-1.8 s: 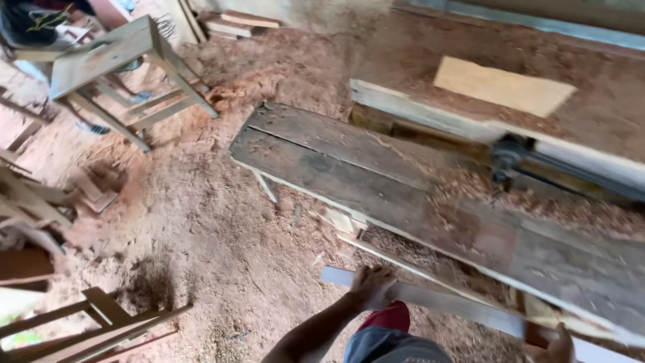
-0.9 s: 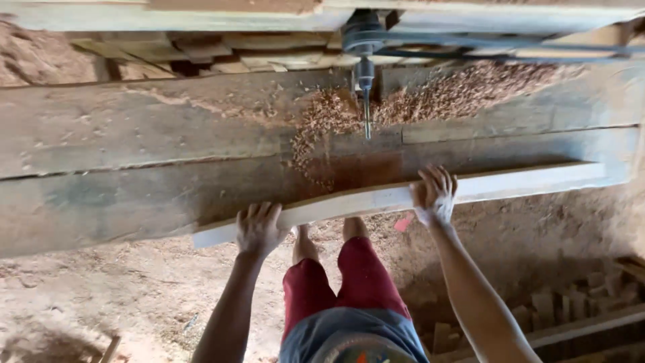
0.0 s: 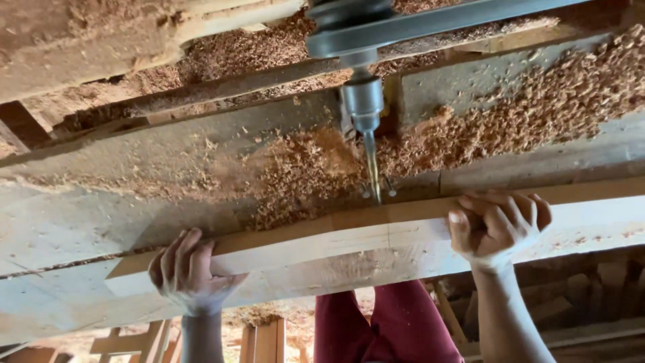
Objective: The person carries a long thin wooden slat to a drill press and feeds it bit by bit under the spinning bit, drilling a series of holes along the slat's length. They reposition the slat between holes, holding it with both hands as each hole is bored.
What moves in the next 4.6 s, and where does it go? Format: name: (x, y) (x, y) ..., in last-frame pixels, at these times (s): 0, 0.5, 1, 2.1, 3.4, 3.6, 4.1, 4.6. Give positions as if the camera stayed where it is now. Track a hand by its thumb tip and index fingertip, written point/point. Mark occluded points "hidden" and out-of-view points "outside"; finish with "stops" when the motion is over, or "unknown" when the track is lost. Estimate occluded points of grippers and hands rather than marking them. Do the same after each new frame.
long pale wooden slat: (413, 223) (408, 217) (407, 210) (408, 188) (411, 247) (407, 236) (411, 214) (408, 210)
left hand: (253, 257)/(211, 244) (246, 261)/(205, 247) (240, 262)/(201, 244) (234, 244)/(191, 226) (263, 281)/(220, 271) (259, 278)/(219, 260) (259, 261)/(214, 242) (255, 260)/(213, 241)
right hand: (456, 207)/(464, 205) (484, 238)/(464, 200) (494, 184)/(468, 200) (500, 153)/(491, 190) (432, 226)/(431, 232) (430, 221)/(430, 240) (434, 188)/(431, 205) (471, 186)/(445, 208)

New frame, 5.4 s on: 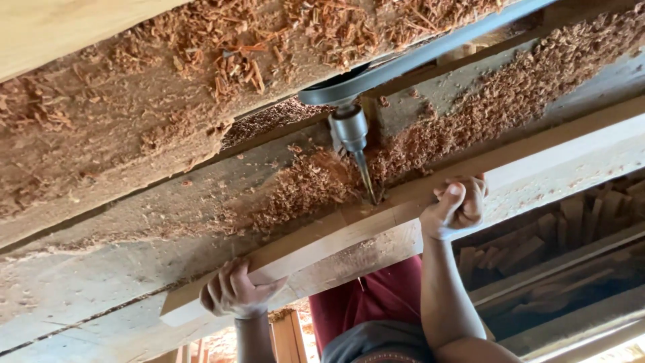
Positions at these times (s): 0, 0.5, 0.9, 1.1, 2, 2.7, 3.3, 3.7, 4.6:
long pale wooden slat: (408, 203) (407, 200) (407, 197) (406, 197) (413, 205) (407, 220) (403, 203) (405, 204) (409, 198)
left hand: (284, 270)/(245, 264) (282, 264)/(242, 260) (280, 263)/(239, 258) (279, 260)/(239, 255) (288, 270)/(240, 257) (288, 268)/(246, 274) (276, 254)/(242, 266) (278, 261)/(244, 269) (281, 256)/(245, 262)
right hand: (461, 187)/(439, 190) (462, 180)/(441, 189) (462, 178)/(440, 187) (465, 178)/(444, 189) (445, 182)/(454, 162) (442, 200)/(449, 186) (438, 185)/(446, 170) (440, 186)/(449, 176) (449, 173)/(459, 171)

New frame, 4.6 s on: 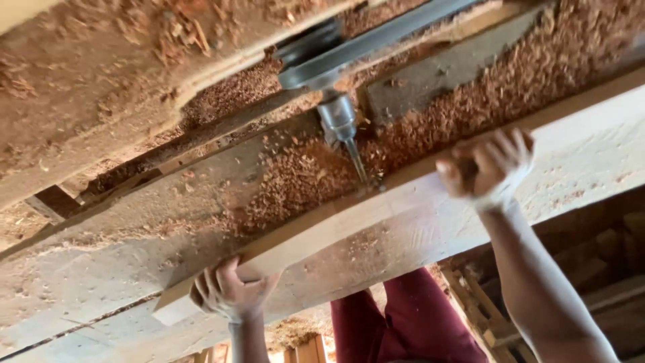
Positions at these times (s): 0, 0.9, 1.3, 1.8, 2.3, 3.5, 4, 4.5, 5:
long pale wooden slat: (407, 192) (404, 187) (407, 208) (426, 268) (416, 244) (413, 203) (412, 198) (412, 197) (409, 190)
left hand: (274, 258)/(237, 264) (281, 260)/(229, 254) (288, 294)/(236, 276) (293, 314)/(266, 314) (302, 300)/(264, 293) (295, 268)/(247, 265) (288, 261)/(247, 262) (286, 258)/(246, 262) (282, 257)/(244, 259)
right hand: (448, 159)/(463, 160) (445, 156)/(455, 156) (445, 163)/(459, 167) (357, 272)/(354, 260) (423, 233)/(431, 229) (431, 161)/(440, 194) (437, 157)/(444, 196) (445, 157)/(448, 196) (443, 151)/(448, 192)

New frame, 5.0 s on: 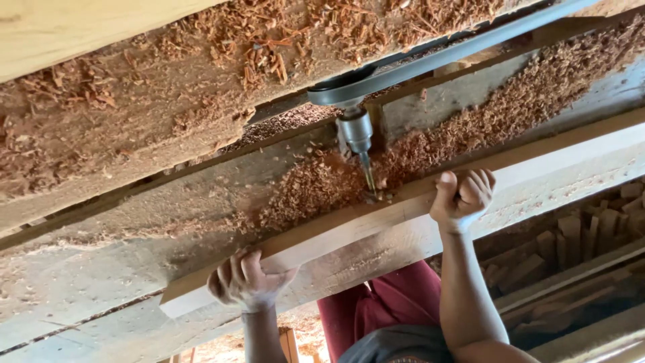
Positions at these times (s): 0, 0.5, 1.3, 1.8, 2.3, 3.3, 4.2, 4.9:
left hand: (297, 255)/(258, 257) (294, 249)/(255, 256) (300, 266)/(256, 251) (303, 271)/(268, 264) (301, 263)/(262, 269) (286, 264)/(246, 258) (302, 259)/(261, 270) (304, 265)/(269, 276)
right hand: (449, 167)/(449, 201) (451, 165)/(452, 194) (455, 164)/(467, 163) (448, 181)/(464, 181) (447, 182)/(460, 186) (442, 170)/(457, 172) (450, 179)/(461, 180) (452, 179)/(460, 182)

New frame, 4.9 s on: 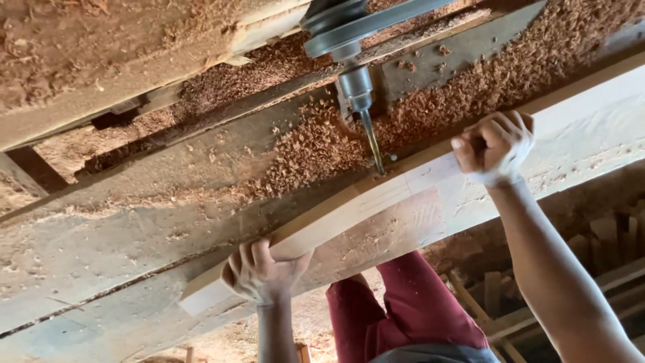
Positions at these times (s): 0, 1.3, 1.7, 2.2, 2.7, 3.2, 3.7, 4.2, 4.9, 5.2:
long pale wooden slat: (423, 171) (415, 165) (413, 163) (432, 169) (427, 160) (427, 169) (423, 170) (420, 166) (421, 159) (429, 166)
left hand: (307, 239)/(270, 251) (297, 230)/(254, 234) (300, 228)/(251, 235) (313, 242)/(276, 254) (306, 224)/(269, 236) (309, 233)/(270, 247) (308, 227)/(263, 239) (302, 238)/(258, 231) (302, 219)/(260, 227) (290, 237)/(274, 243)
right hand: (459, 134)/(469, 143) (455, 126)/(468, 128) (449, 120)/(465, 122) (471, 133)/(478, 142) (467, 123)/(474, 129) (461, 138)/(469, 142) (464, 131)/(472, 140) (454, 129)/(470, 134) (461, 120)/(475, 123) (461, 125)/(476, 134)

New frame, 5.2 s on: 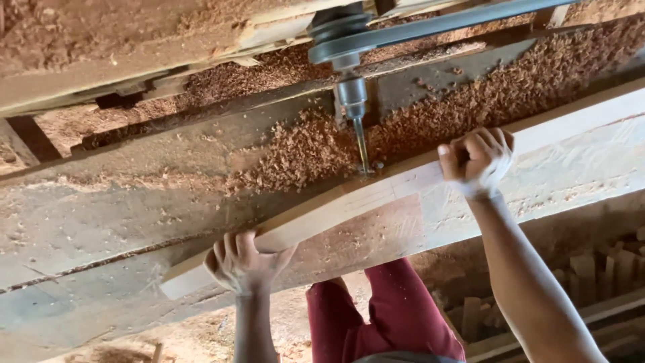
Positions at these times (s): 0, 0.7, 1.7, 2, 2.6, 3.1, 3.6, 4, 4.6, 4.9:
long pale wooden slat: (411, 177) (400, 173) (403, 175) (406, 176) (403, 178) (397, 181) (424, 221) (418, 223) (403, 191) (401, 187)
left hand: (273, 230)/(256, 234) (282, 219)/(237, 220) (291, 213)/(245, 212) (290, 210)/(245, 216) (286, 220)/(241, 220) (279, 221)/(233, 216) (300, 261)/(270, 262) (309, 268)/(270, 263) (301, 232)/(267, 230) (293, 221)/(265, 224)
right hand: (445, 144)/(459, 154) (439, 138)/(450, 153) (454, 143)/(461, 160) (455, 145)/(459, 164) (448, 147)/(455, 165) (437, 149)/(451, 166) (344, 251)/(341, 229) (424, 217)/(431, 204) (410, 186)/(415, 176) (409, 178)/(416, 173)

